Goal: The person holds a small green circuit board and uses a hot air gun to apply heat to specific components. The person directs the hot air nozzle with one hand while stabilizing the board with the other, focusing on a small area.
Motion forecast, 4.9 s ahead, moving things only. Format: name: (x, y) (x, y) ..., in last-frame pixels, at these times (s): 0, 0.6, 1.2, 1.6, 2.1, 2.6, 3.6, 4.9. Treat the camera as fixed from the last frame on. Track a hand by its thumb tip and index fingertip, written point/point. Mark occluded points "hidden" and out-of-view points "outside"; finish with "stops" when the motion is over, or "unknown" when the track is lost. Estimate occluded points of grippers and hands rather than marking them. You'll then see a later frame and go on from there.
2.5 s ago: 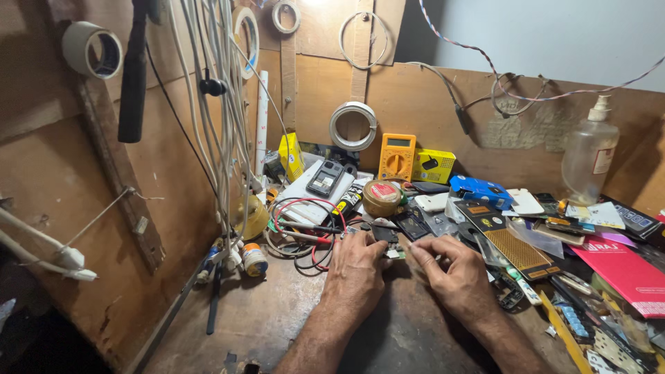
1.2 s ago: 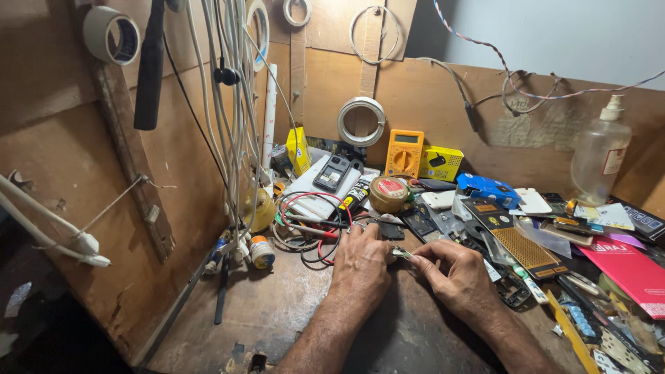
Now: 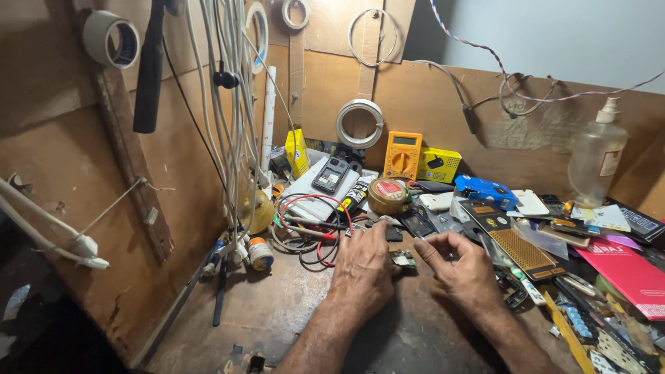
small green circuit board: (399, 259) (417, 263) (413, 229) (399, 233) (379, 240) stops
metal tweezers: (432, 245) (441, 249) (461, 265) (454, 267) (442, 254) (427, 265) stops
left hand: (390, 270)/(385, 224) (410, 275)/(421, 223) (394, 230)/(381, 211) (409, 242)/(414, 229) (381, 228)/(389, 231) (373, 229)/(383, 234) (379, 229)/(386, 239) (379, 229)/(383, 230)
right hand: (421, 248)/(426, 250) (424, 255)/(416, 256) (439, 243)/(438, 249) (429, 248)/(422, 256) (425, 247)/(418, 238) (407, 264)/(405, 259) (404, 258)/(402, 253) (404, 261)/(405, 263)

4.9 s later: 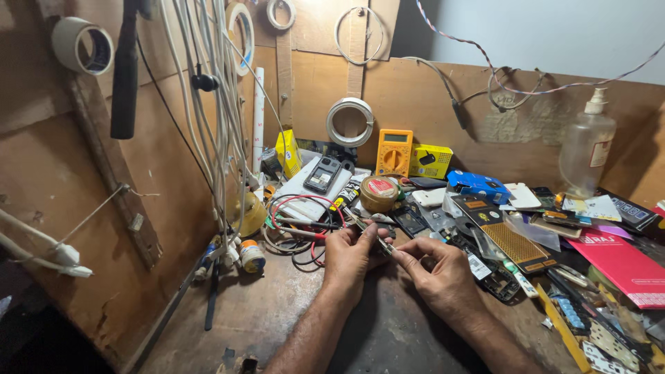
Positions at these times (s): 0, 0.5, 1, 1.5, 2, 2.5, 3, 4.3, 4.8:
small green circuit board: (370, 234) (369, 234) (366, 233) (374, 239) (394, 245) (398, 243) (407, 239) (408, 236) (399, 241)
metal tweezers: (418, 258) (413, 258) (425, 254) (434, 252) (426, 250) (436, 248) (445, 253) (449, 251) (439, 250)
left hand: (373, 225)/(377, 226) (371, 225)/(371, 225) (367, 224)/(375, 230) (367, 233)/(378, 227) (391, 240)/(396, 235) (399, 251)/(402, 237) (387, 243)/(397, 238) (385, 240)/(396, 244) (396, 249)/(394, 247)
right hand: (398, 256)/(399, 258) (393, 254)/(396, 253) (405, 247)/(404, 247) (408, 239)/(410, 243) (409, 251)/(409, 260) (417, 240)/(411, 251) (423, 243)/(424, 249) (425, 239)/(427, 244) (421, 239)/(417, 251)

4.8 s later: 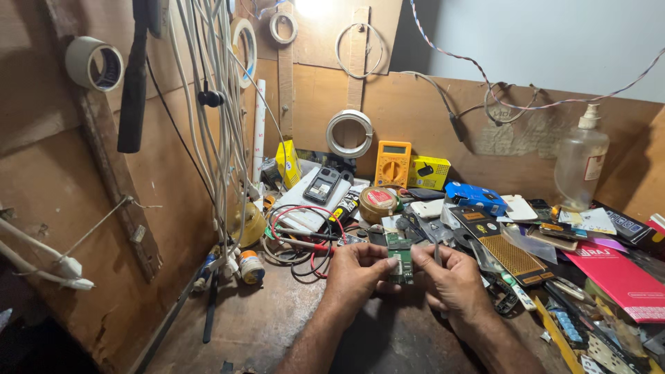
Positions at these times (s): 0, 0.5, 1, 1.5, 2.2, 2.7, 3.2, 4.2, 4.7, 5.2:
small green circuit board: (398, 251) (391, 246) (385, 253) (387, 253) (383, 254) (387, 250) (387, 244) (389, 276) stops
metal tweezers: (437, 261) (433, 262) (433, 262) (424, 268) (430, 266) (431, 266) (440, 259) (440, 269) (442, 263) (432, 264)
left hand: (394, 259)/(393, 257) (391, 255)/(386, 254) (359, 233)/(368, 232) (361, 235)/(371, 235) (365, 242)/(357, 226) (359, 222)/(367, 226) (343, 217)/(387, 234) (373, 282)/(377, 241) (381, 287)/(372, 242) (377, 282)/(374, 249)
right hand: (419, 250)/(415, 261) (406, 264)/(403, 262) (399, 265)/(403, 254) (395, 283)/(404, 255) (404, 280)/(404, 252) (399, 276)/(406, 251) (403, 273)/(409, 249) (415, 295)/(412, 266) (418, 267)/(424, 250) (428, 271)/(430, 258)

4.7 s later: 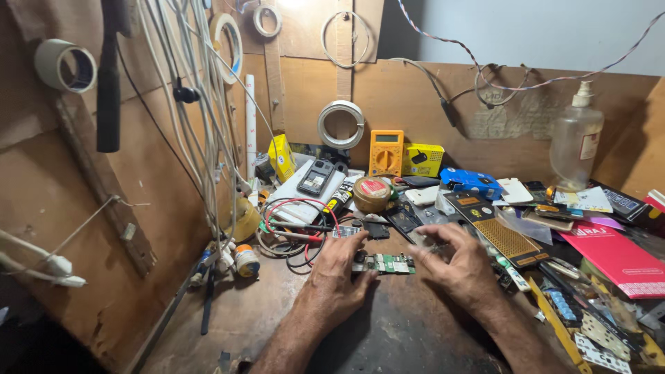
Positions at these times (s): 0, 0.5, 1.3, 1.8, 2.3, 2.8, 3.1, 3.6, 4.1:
small green circuit board: (382, 264) (383, 262) (380, 255) (376, 256) (377, 256) (379, 252) stops
metal tweezers: (436, 247) (427, 249) (418, 248) (407, 252) (408, 253) (409, 250) (416, 244) (407, 249) (405, 246)
left hand: (375, 274)/(364, 230) (371, 269)/(367, 237) (379, 266)/(366, 226) (380, 266)/(367, 235) (378, 265)/(367, 236) (378, 262)/(366, 229) (376, 262)/(367, 234) (380, 263)/(366, 234) (382, 262)/(368, 221)
right hand: (412, 253)/(418, 236) (422, 256)/(424, 244) (399, 253)/(408, 243) (391, 264)/(399, 252) (393, 256)/(404, 253) (396, 251)/(405, 249) (406, 241)/(408, 244) (389, 254)/(401, 249) (392, 253)/(400, 252)

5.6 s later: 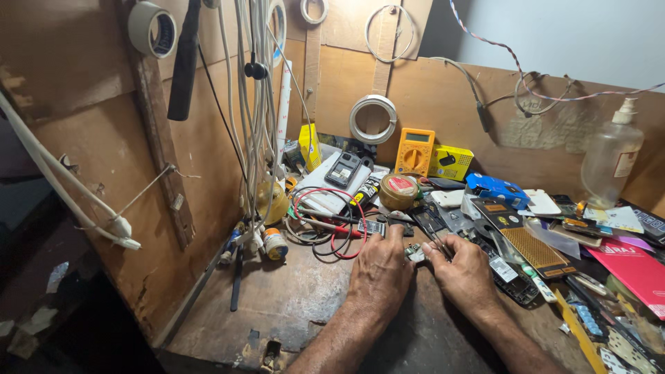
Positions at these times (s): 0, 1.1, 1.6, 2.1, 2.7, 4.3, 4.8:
metal tweezers: (439, 244) (465, 241) (481, 242) (487, 245) (491, 244) hidden hidden
left hand: (410, 263)/(400, 235) (411, 264)/(399, 229) (412, 267)/(398, 231) (412, 268)/(400, 233) (413, 269)/(404, 231) (150, 247)/(178, 197) outside
right hand: (425, 245)/(434, 250) (448, 237)/(451, 243) (472, 241)/(482, 242) (486, 240)/(486, 237) (474, 234)/(479, 231) (351, 218)/(345, 183) (75, 178)/(78, 155)

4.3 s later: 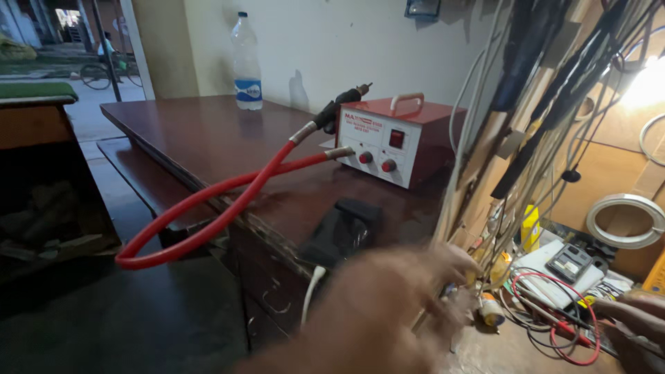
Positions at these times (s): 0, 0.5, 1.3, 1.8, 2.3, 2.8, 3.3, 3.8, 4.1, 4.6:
black hot air gun with red hose: (337, 106) (337, 106) (337, 106) (337, 106) (337, 106) (270, 75) (230, 19) (162, 106) (433, 249) (564, 309)
left hand: (445, 306)/(460, 271) (310, 243)/(306, 247) (279, 137)/(267, 125) (358, 133)/(359, 104) (349, 113)/(343, 102) (256, 109)/(245, 111) (233, 56)/(220, 74) (218, 169)/(210, 184) (390, 255)/(372, 249) (538, 309)/(511, 287)
right hand: (558, 319)/(557, 284) (368, 232)/(363, 213) (345, 212)/(360, 208) (337, 219)/(356, 209) (331, 216)/(350, 209) (321, 214)/(344, 205) (312, 205)/(318, 155) (295, 227)/(289, 150) (410, 270)/(402, 234) (521, 317)/(546, 296)

